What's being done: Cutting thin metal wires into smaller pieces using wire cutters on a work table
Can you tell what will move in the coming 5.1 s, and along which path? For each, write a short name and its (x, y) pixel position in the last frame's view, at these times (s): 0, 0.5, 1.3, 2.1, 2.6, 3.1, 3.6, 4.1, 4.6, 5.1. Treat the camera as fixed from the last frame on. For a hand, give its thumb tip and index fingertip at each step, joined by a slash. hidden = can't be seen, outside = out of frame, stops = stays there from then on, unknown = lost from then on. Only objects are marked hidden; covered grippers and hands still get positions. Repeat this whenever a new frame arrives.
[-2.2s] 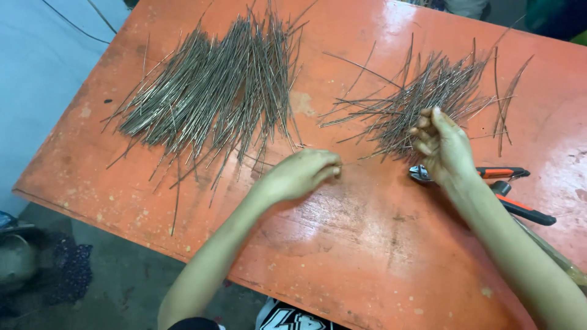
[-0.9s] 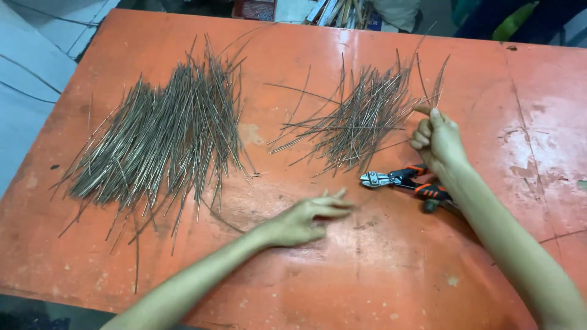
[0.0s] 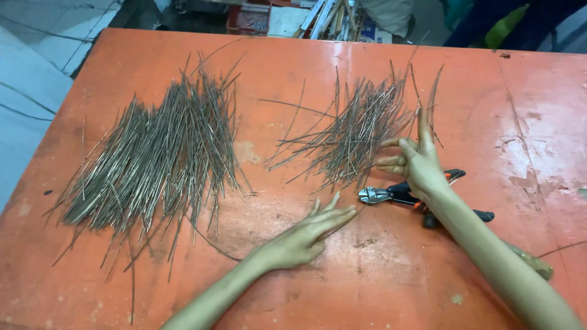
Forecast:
long curved metal wire: (225, 254) (227, 243) stops
left hand: (312, 242)/(356, 212) (316, 230)/(348, 216) (316, 233)/(350, 216) (318, 224)/(347, 218) (313, 218)/(337, 213) (315, 217)/(333, 213) (320, 217)/(328, 219) (325, 217)/(324, 224) (327, 218)/(325, 222) (324, 213)/(321, 220)
right hand: (400, 140)/(424, 110) (405, 150)/(400, 132) (359, 204)/(369, 143) (355, 205)/(363, 142) (356, 208)/(359, 143) (355, 205)/(360, 142) stops

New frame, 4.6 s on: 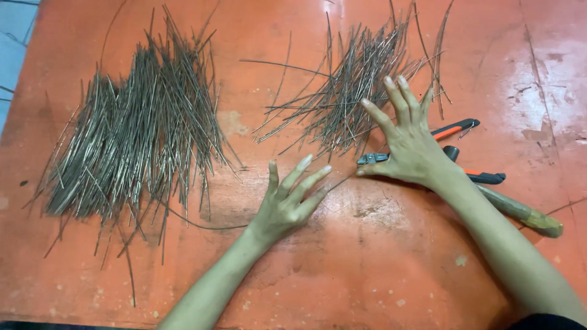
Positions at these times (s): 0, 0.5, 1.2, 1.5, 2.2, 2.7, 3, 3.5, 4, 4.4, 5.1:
orange and black wire cutters: (440, 151) (440, 151) (440, 151) (440, 151) (440, 151) (440, 151) (440, 151) (417, 158) (428, 154) (403, 166) (372, 194)
left hand: (324, 192)/(323, 196) (321, 187)/(318, 194) (320, 188)/(315, 194) (317, 186)/(315, 196) (320, 186)/(322, 190) (322, 189)/(323, 192) (322, 189)/(323, 191) (318, 184)/(313, 195) (318, 185)/(310, 192) (313, 182)/(311, 180) (311, 169)/(304, 165)
right hand: (356, 174)/(363, 102) (355, 173)/(360, 102) (356, 172)/(363, 99) (356, 172)/(363, 100) (355, 172)/(366, 95) (353, 175)/(366, 93) (355, 175)/(365, 95) (434, 181)/(426, 131) (478, 150)/(427, 136) (431, 195)/(410, 191) (383, 216)/(390, 202)

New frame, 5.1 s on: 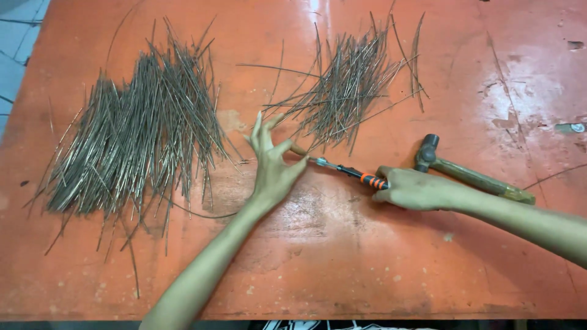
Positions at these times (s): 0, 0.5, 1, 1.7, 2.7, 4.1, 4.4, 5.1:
orange and black wire cutters: (365, 179) (363, 166) (364, 165) (395, 156) (403, 139) stops
long curved metal wire: (211, 217) (215, 213) (215, 213) (216, 213) (240, 220) (294, 274) (294, 274) (264, 236)
left hand: (309, 159)/(302, 155) (315, 147)/(306, 149) (324, 148)/(313, 147) (316, 155)/(316, 150) (367, 117)/(359, 111) (313, 161)/(315, 158) (334, 169)/(335, 156) (344, 177)/(347, 157)
right hand: (375, 200)/(382, 189) (371, 185)/(378, 186) (371, 180)/(375, 182) (397, 175)/(404, 141) (350, 165)/(341, 164) (355, 116)/(340, 98) (356, 95)/(341, 86) (375, 114)/(367, 113)

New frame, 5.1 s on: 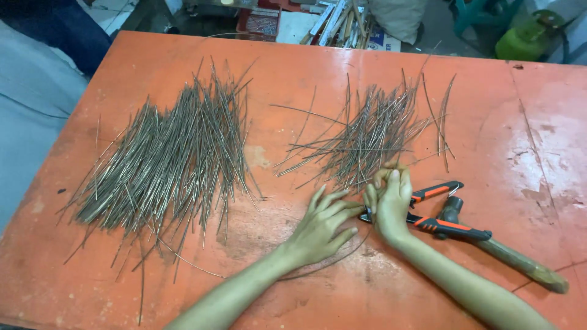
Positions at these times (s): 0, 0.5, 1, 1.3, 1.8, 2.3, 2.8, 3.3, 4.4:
long curved metal wire: (271, 280) (223, 276) (217, 277) (219, 276) (218, 275) (216, 272) (216, 273) (213, 278) (228, 248)
left hand: (358, 230)/(363, 209) (356, 235)/(369, 216) (355, 236)/(366, 217) (353, 236)/(363, 217) (352, 237)/(365, 216) (345, 243)/(367, 219) (346, 246)/(367, 221) (355, 251)/(369, 219) (331, 234)/(348, 230)
right hand: (395, 169)/(387, 168) (400, 161)/(401, 167) (390, 158)/(388, 150) (378, 190)/(395, 120) (359, 222)/(378, 192) (358, 236)/(343, 170) (356, 237)/(339, 178) (357, 231)/(379, 197) (364, 222)/(362, 153)

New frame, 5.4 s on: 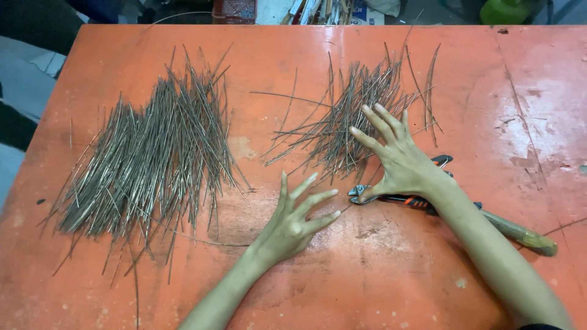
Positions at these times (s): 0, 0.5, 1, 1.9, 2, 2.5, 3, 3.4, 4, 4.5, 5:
left hand: (322, 216)/(339, 216) (315, 215)/(335, 207) (308, 210)/(329, 193) (318, 217)/(341, 207) (318, 219)/(340, 209) (314, 224)/(336, 207) (306, 234)/(337, 220) (299, 227)/(341, 209) (298, 227)/(341, 208) (304, 224)/(334, 205) (299, 219)/(332, 194)
right hand: (358, 207)/(349, 127) (355, 190)/(372, 157) (347, 174)/(381, 158) (356, 196)/(354, 126) (356, 197)/(353, 127) (352, 197)/(350, 135) (353, 196)/(350, 141) (353, 198)/(348, 142) (354, 196)/(350, 134) (364, 183)/(368, 123) (422, 209)/(403, 169)

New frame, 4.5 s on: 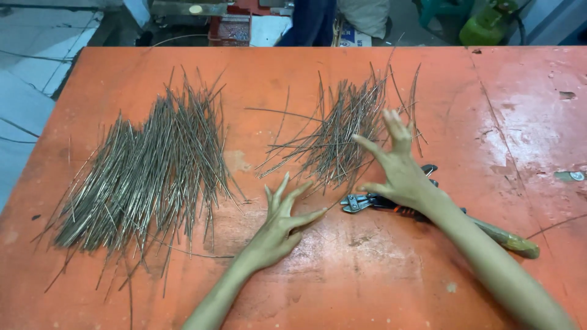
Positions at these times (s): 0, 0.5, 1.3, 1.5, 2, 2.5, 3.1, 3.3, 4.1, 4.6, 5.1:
orange and black wire cutters: (393, 202) (390, 200) (377, 195) (365, 190) (364, 208) (358, 208) (362, 213) (381, 190) (402, 184) stops
long curved metal wire: (206, 256) (208, 256) (205, 256) (204, 254) (203, 253) (204, 252) (202, 257) (200, 257) (223, 251) (239, 245) (296, 221)
left hand: (297, 234)/(325, 214) (291, 229)/(323, 203) (281, 218)/(310, 193) (288, 215)/(307, 190) (296, 205)/(307, 192) (300, 200)/(308, 190) (298, 214)/(300, 204) (295, 215)/(297, 210) (329, 213)/(332, 160) (330, 228)/(334, 194) (253, 228)/(240, 219)
right hand: (353, 191)/(354, 135) (410, 217)/(390, 179) (398, 219)/(392, 215) (372, 210)/(379, 213) (372, 230)/(375, 222) (367, 230)/(371, 224) (375, 238)/(387, 245) (393, 210)/(400, 208) (364, 201)/(358, 204) (340, 200)/(324, 207) (388, 149)/(386, 170)

